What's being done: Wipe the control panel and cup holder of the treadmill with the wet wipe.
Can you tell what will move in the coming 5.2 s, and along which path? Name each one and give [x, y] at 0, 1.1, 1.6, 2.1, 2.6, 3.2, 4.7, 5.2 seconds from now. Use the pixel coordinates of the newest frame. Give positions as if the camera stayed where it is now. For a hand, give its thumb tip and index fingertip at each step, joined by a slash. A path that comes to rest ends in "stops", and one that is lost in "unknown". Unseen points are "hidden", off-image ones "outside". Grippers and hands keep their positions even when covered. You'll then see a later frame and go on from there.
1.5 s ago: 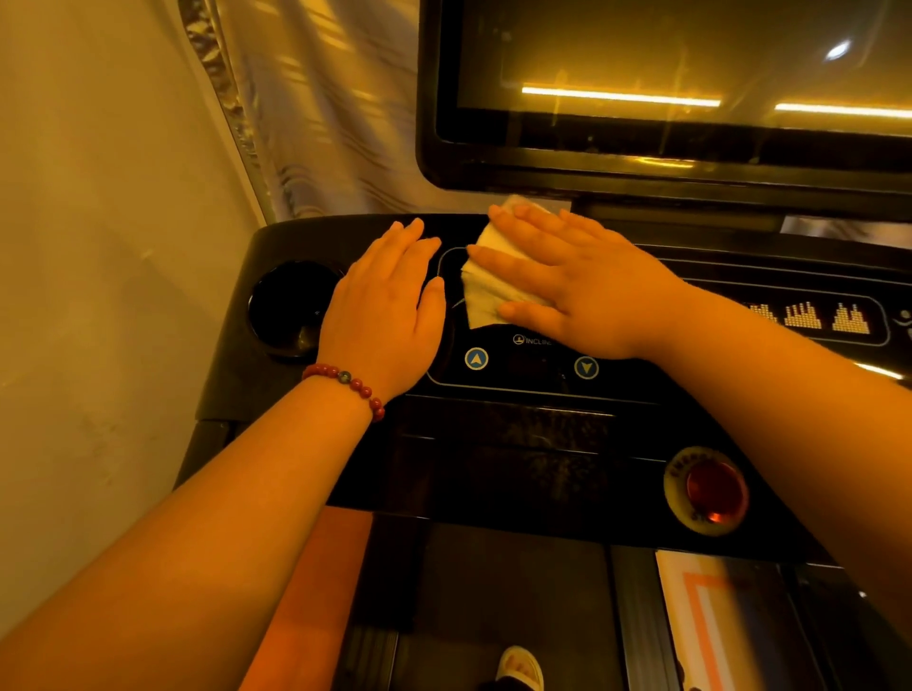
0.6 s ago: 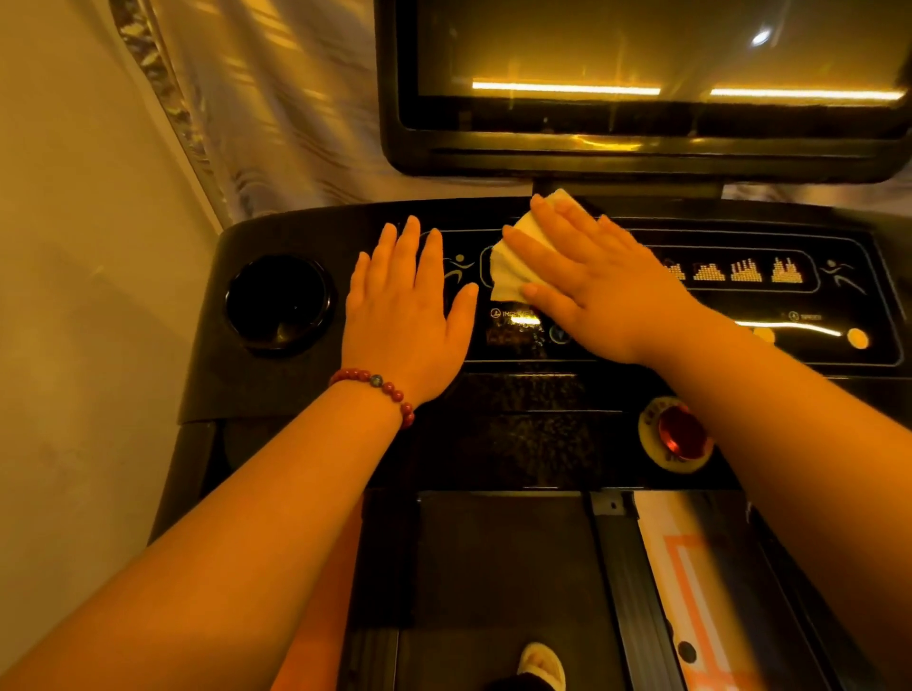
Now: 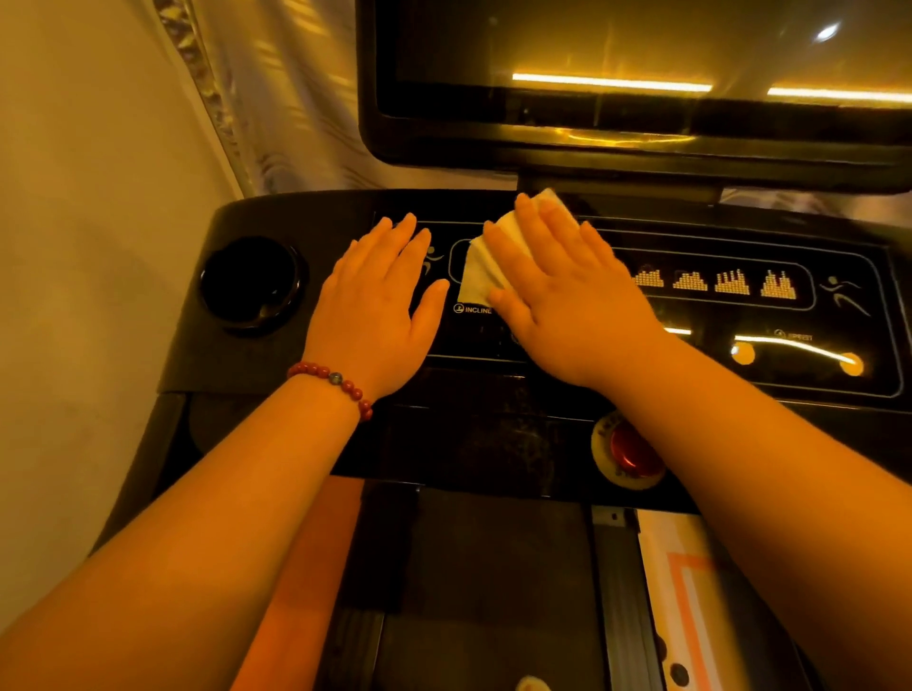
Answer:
pale yellow wet wipe: [516, 254] [571, 240] [553, 273] [604, 240] [591, 268] [591, 284] [513, 402] [518, 432]
left hand: [441, 277]/[423, 227] [496, 280]/[465, 224] [490, 281]/[465, 230] [488, 286]/[467, 235] [499, 302]/[473, 249] [493, 311]/[476, 259] [454, 386]/[452, 323] [460, 395]/[451, 329]
right hand: [494, 285]/[490, 212] [550, 271]/[542, 203] [537, 309]/[514, 238] [582, 267]/[579, 197] [563, 301]/[570, 226] [565, 310]/[584, 231] [475, 449]/[488, 366] [482, 473]/[496, 392]

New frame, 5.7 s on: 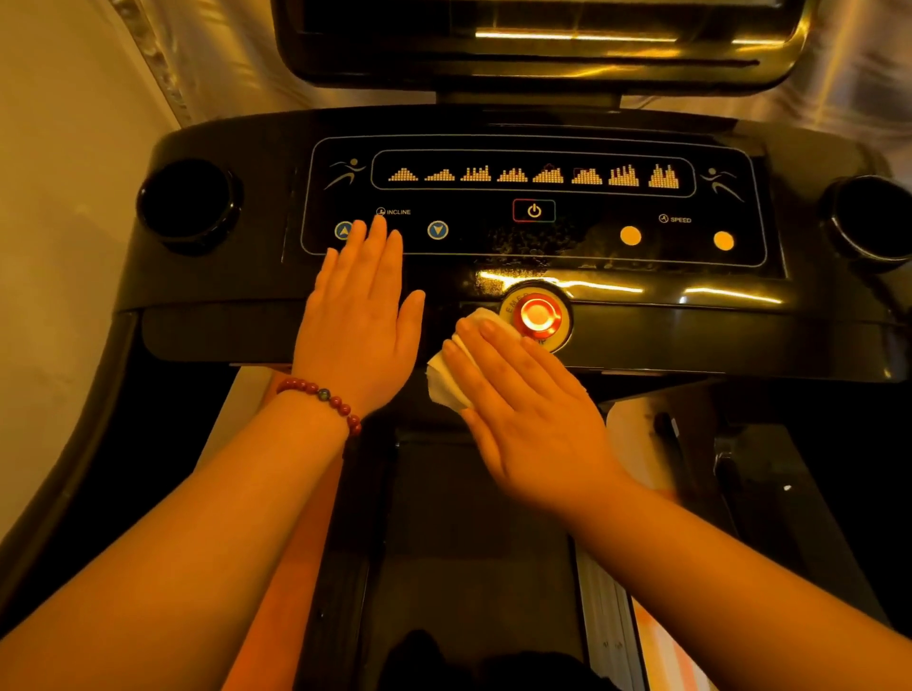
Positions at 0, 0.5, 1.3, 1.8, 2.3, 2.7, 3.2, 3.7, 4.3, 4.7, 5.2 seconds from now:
pale yellow wet wipe: [475, 362] [551, 386] [603, 316] [604, 269] [586, 246] [573, 219] [557, 200] [562, 191] [561, 185] [577, 167] [573, 152]
left hand: [417, 288]/[391, 226] [460, 298]/[431, 233] [515, 285]/[492, 224] [520, 287]/[490, 228] [510, 286]/[491, 227] [494, 240]/[482, 181] [495, 242]/[479, 186] [489, 247]/[481, 183] [495, 229]/[483, 172] [503, 180]/[497, 127] [507, 177]/[498, 120]
right hand: [465, 399]/[456, 332] [541, 417]/[530, 351] [592, 344]/[592, 280] [584, 300]/[576, 235] [577, 272]/[552, 214] [559, 244]/[548, 185] [540, 225]/[534, 169] [545, 211]/[545, 154] [542, 204]/[542, 148] [560, 186]/[562, 132] [560, 172]/[560, 113]

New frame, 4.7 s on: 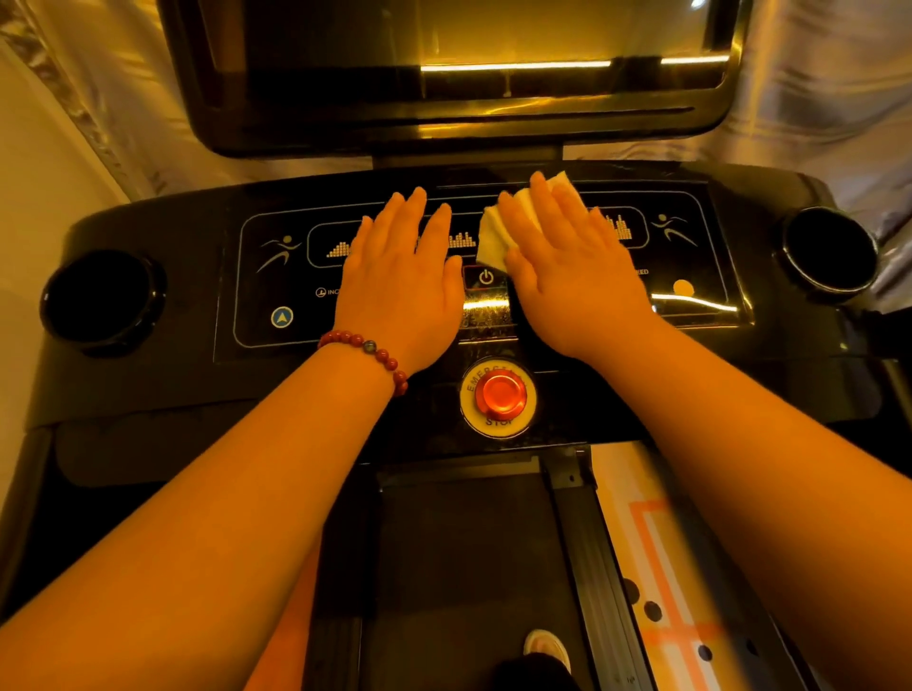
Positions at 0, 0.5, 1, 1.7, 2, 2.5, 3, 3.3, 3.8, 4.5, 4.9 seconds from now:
pale yellow wet wipe: [527, 227] [522, 212] [519, 192] [550, 198] [555, 202] [593, 193] [584, 195] [620, 191] [586, 209] [619, 213] [593, 246]
left hand: [451, 248]/[438, 192] [454, 244]/[439, 185] [456, 244]/[440, 184] [460, 246]/[441, 187] [463, 244]/[444, 191] [506, 230]/[488, 173] [517, 220]/[501, 172] [521, 221]/[502, 175] [519, 223]/[502, 175] [521, 226]/[504, 176] [523, 241]/[508, 182]
right hand: [511, 249]/[508, 191] [510, 234]/[503, 172] [497, 216]/[498, 158] [529, 218]/[534, 158] [539, 224]/[537, 164] [570, 210]/[579, 150] [564, 227]/[566, 162] [590, 206]/[600, 156] [570, 237]/[567, 172] [593, 241]/[596, 175] [577, 275]/[575, 201]

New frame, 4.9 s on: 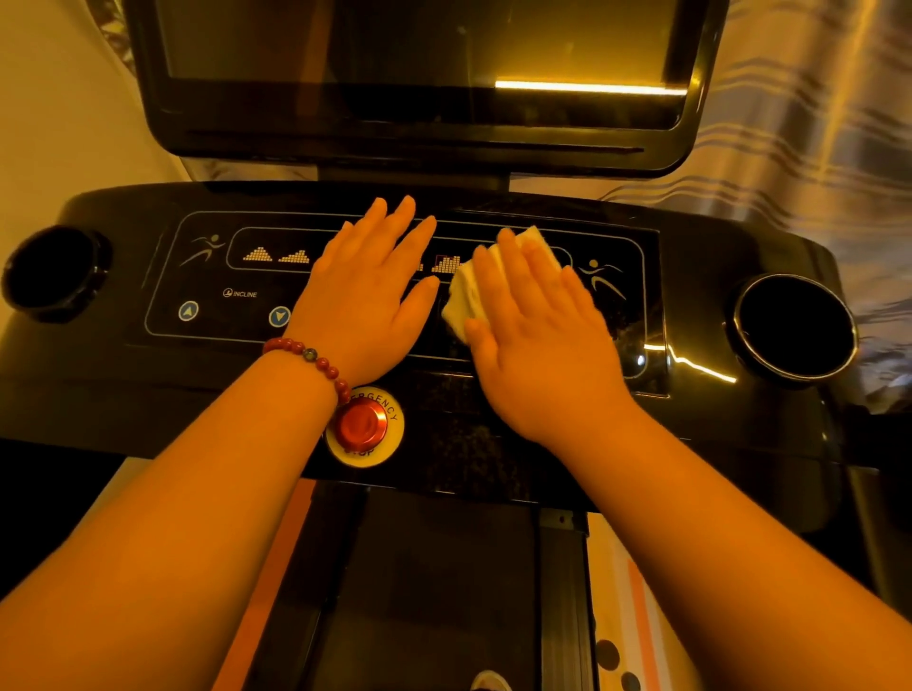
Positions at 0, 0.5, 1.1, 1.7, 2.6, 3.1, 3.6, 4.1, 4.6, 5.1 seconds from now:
pale yellow wet wipe: [496, 285] [477, 321] [505, 359] [518, 408] [564, 420] [606, 431] [655, 420] [701, 416] [682, 427] [733, 428]
left hand: [430, 270]/[429, 208] [412, 302]/[420, 244] [395, 380]/[405, 309] [428, 408]/[415, 327] [436, 415]/[432, 352] [525, 408]/[507, 331] [542, 413]/[516, 334] [583, 405]/[554, 322] [585, 411]/[554, 328] [594, 421]/[563, 340]
right hand: [471, 314]/[484, 236] [463, 351]/[462, 276] [480, 389]/[505, 313] [498, 439]/[513, 361] [550, 430]/[577, 364] [571, 453]/[589, 378] [615, 425]/[648, 359] [665, 430]/[695, 363] [648, 450]/[666, 378] [697, 448]/[710, 375]

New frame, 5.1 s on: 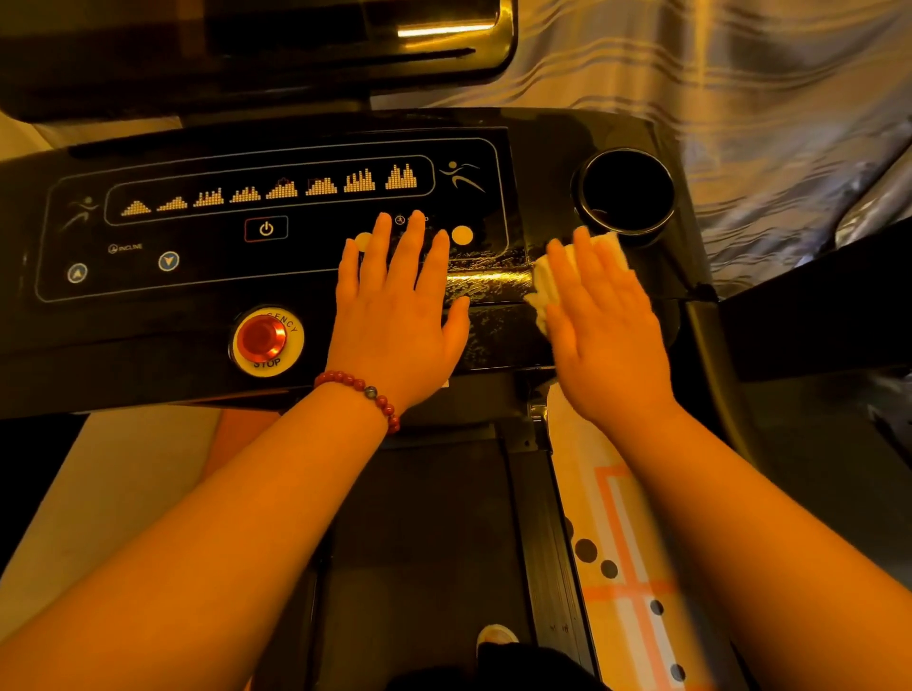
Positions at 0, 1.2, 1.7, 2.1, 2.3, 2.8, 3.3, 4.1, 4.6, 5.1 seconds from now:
pale yellow wet wipe: [577, 281] [636, 289] [565, 258] [542, 233] [543, 237] [522, 212] [500, 170] [485, 136] [502, 137] [530, 130]
left hand: [460, 294]/[431, 235] [489, 279]/[471, 229] [472, 246]/[461, 192] [468, 246]/[456, 197] [464, 242]/[455, 200] [463, 238]/[450, 188] [448, 184]/[439, 128] [449, 175]/[437, 124] [457, 168]/[437, 122] [468, 174]/[447, 121]
right hand: [549, 302]/[557, 242] [609, 302]/[625, 245] [550, 279]/[551, 218] [525, 258]/[517, 200] [529, 265]/[512, 211] [509, 235]/[497, 179] [484, 194]/[475, 133] [467, 160]/[457, 100] [483, 158]/[484, 95] [513, 150]/[513, 94]

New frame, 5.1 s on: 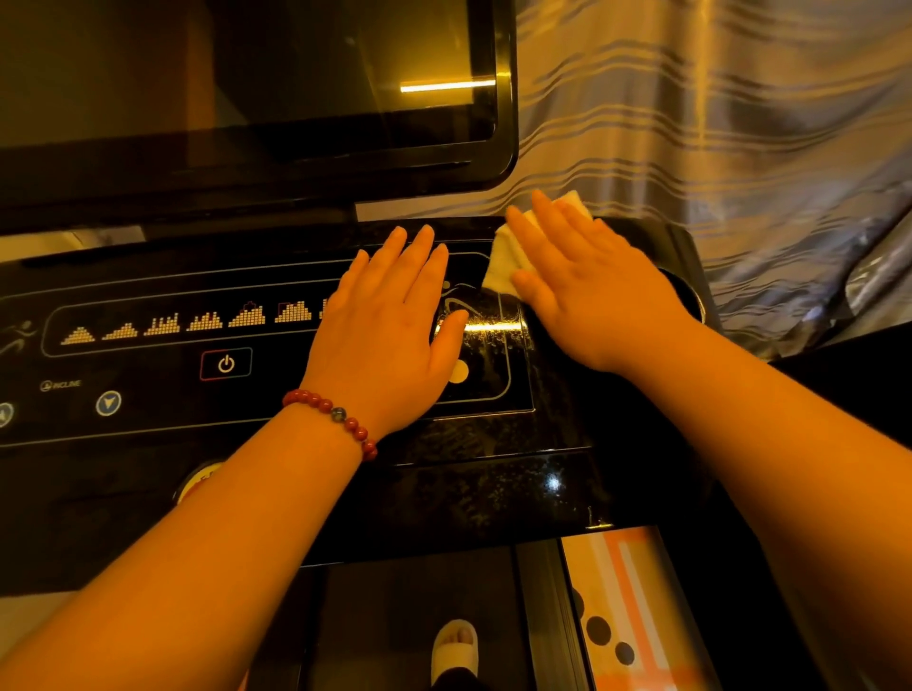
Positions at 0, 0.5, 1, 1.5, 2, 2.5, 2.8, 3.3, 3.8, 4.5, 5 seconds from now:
pale yellow wet wipe: [536, 245] [588, 243] [619, 250] [666, 271] [688, 260] [679, 258] [698, 274] [692, 268] [702, 279] [712, 317] [707, 321]
left hand: [465, 305]/[441, 236] [531, 276]/[510, 212] [549, 275]/[521, 208] [603, 268]/[570, 207] [617, 269]/[577, 208] [628, 268]/[579, 210] [635, 267]/[583, 207] [656, 275]/[609, 212] [665, 276]/[622, 210] [669, 278]/[622, 212] [658, 276]/[621, 214]
right hand: [517, 268]/[515, 204] [558, 266]/[576, 198] [611, 259]/[611, 204] [656, 264]/[635, 218] [686, 249]/[684, 199] [670, 259]/[664, 208] [689, 275]/[684, 224] [677, 277]/[671, 226] [688, 284]/[685, 234] [693, 317]/[699, 260] [693, 318]/[699, 266]

